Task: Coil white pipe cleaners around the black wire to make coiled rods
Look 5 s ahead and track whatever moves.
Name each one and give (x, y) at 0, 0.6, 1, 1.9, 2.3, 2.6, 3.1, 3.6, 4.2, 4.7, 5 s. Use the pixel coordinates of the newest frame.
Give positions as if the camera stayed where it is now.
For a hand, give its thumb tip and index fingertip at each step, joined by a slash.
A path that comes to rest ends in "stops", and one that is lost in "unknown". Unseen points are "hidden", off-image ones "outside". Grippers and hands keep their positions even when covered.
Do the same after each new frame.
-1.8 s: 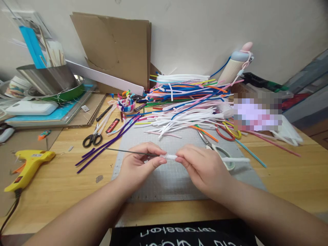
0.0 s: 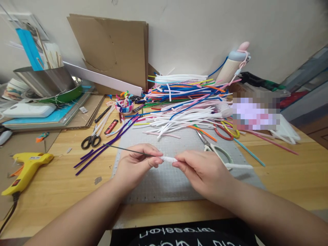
right hand: (177, 164)/(178, 169) (174, 163)/(180, 174) (174, 164)/(175, 166) (175, 161)/(175, 164) (173, 164)/(175, 165) (176, 160)/(178, 163) (173, 165)/(176, 162) (176, 159)/(178, 165) (177, 159)/(176, 160) stops

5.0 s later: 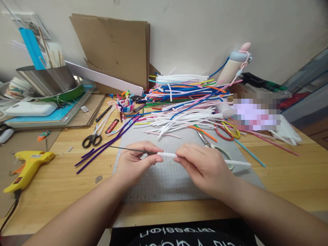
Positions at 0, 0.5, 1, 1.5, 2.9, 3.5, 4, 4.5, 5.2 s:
black wire wrapped in white pipe cleaner: (173, 155) (173, 157) (173, 162) (173, 162) (172, 160) (173, 157) (173, 157) (173, 159) (178, 163)
left hand: (164, 157)/(162, 154) (162, 156)/(161, 156) (167, 164)/(166, 165) (168, 166)/(166, 166) (166, 161)/(167, 159) (163, 160)/(164, 155) (161, 157)/(161, 155) (163, 158)/(159, 157) (166, 163)/(160, 161)
right hand: (178, 159)/(176, 162) (177, 161)/(177, 163) (176, 166)/(177, 172) (173, 168)/(174, 170) (176, 162)/(178, 168) (178, 160)/(177, 163) (177, 161)/(178, 163) (177, 164)/(178, 167) (180, 166)/(185, 176)

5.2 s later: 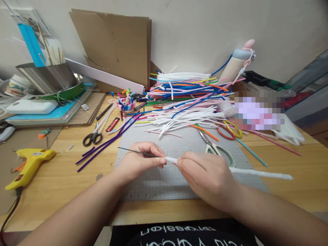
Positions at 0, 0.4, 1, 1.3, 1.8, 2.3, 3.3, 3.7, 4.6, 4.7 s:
black wire wrapped in white pipe cleaner: (179, 162) (174, 161) (174, 157) (174, 156) (174, 160) (173, 155) (187, 112) (149, 90) (153, 96) (153, 96)
white pipe cleaner: hidden hidden hidden hidden hidden hidden hidden hidden (196, 88) (210, 75)
left hand: (168, 162)/(161, 160) (167, 162)/(163, 161) (167, 159)/(166, 158) (167, 158)/(168, 156) (167, 156)/(168, 160) (164, 151)/(148, 143) (164, 152)/(161, 151) (145, 136)/(144, 135) (147, 136)/(147, 137) (147, 137)/(147, 137)
right hand: (182, 165)/(186, 175) (176, 164)/(178, 167) (178, 162)/(178, 164) (177, 160)/(178, 163) (175, 164)/(172, 159) (176, 159)/(167, 155) (210, 123)/(206, 117) (173, 127)/(167, 126) (197, 35)/(202, 36) (221, 1)/outside

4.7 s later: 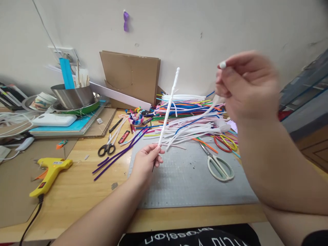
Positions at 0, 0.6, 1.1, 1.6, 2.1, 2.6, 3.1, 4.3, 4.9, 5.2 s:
black wire wrapped in white pipe cleaner: (167, 115) (180, 126) (183, 131) (185, 132) (182, 134) (185, 132) (185, 132) (199, 144) (200, 161) (190, 141)
white pipe cleaner: (211, 108) (204, 144) (205, 150) (203, 150) (203, 150) (204, 151) (203, 149) (199, 149) (188, 139) (182, 131)
left hand: (163, 147)/(162, 147) (171, 154)/(173, 155) (172, 157)/(173, 157) (174, 158)/(174, 158) (172, 157)/(174, 157) (173, 157)/(175, 159) (173, 157)/(175, 159) (171, 164)/(172, 167) (174, 171)/(177, 175) (176, 160)/(173, 164)
right hand: (214, 76)/(215, 75) (178, 153)/(175, 157) (177, 155)/(175, 157) (176, 156)/(173, 157) (177, 159)/(175, 161) (178, 156)/(175, 159) (176, 157)/(175, 159) (179, 155)/(178, 156) (189, 124)/(184, 130) (211, 123)/(195, 111)

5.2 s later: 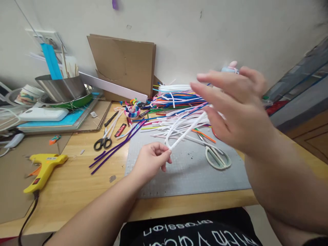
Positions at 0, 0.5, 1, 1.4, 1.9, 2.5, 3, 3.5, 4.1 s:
black wire wrapped in white pipe cleaner: (187, 131) (198, 116) (202, 115) (214, 156) (210, 149) (189, 107) (180, 114) (182, 116) (188, 121)
white pipe cleaner: (179, 122) (207, 146) (243, 146) (192, 133) (180, 134) (188, 139) (202, 145) (207, 150) (220, 148)
left hand: (173, 152)/(170, 155) (175, 152)/(170, 157) (172, 152)/(169, 155) (173, 161)/(175, 162) (172, 157)/(176, 159) (166, 143)/(163, 147) (169, 144)/(169, 152) (172, 148)/(168, 148) (168, 150)/(168, 154)
right hand: (210, 111)/(192, 98) (178, 151)/(168, 148) (182, 157)/(178, 159) (179, 147)/(184, 156) (183, 145)/(184, 155) (188, 148)/(182, 150) (175, 148)/(168, 149) (176, 150)/(172, 152) (176, 153)/(175, 156)

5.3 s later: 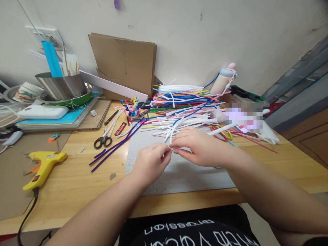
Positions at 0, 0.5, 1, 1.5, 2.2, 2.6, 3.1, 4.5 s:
black wire wrapped in white pipe cleaner: (202, 137) (202, 141) (200, 149) (209, 160) (211, 166) (207, 165) stops
white pipe cleaner: (192, 143) (180, 153) (194, 166) (148, 149) (168, 143) (168, 147) (168, 146) (184, 162)
left hand: (168, 153)/(170, 155) (166, 150)/(168, 151) (170, 140)/(175, 137) (185, 150)/(183, 155) (183, 145)/(180, 148) (187, 141)/(185, 140) (184, 143)/(183, 149) (187, 157)/(186, 161)
right hand: (176, 149)/(173, 152) (173, 147)/(173, 151) (182, 140)/(183, 145) (185, 140)/(188, 147) (193, 142)/(190, 148) (189, 142)/(188, 149) (187, 147)/(186, 150) (189, 167)/(192, 169)

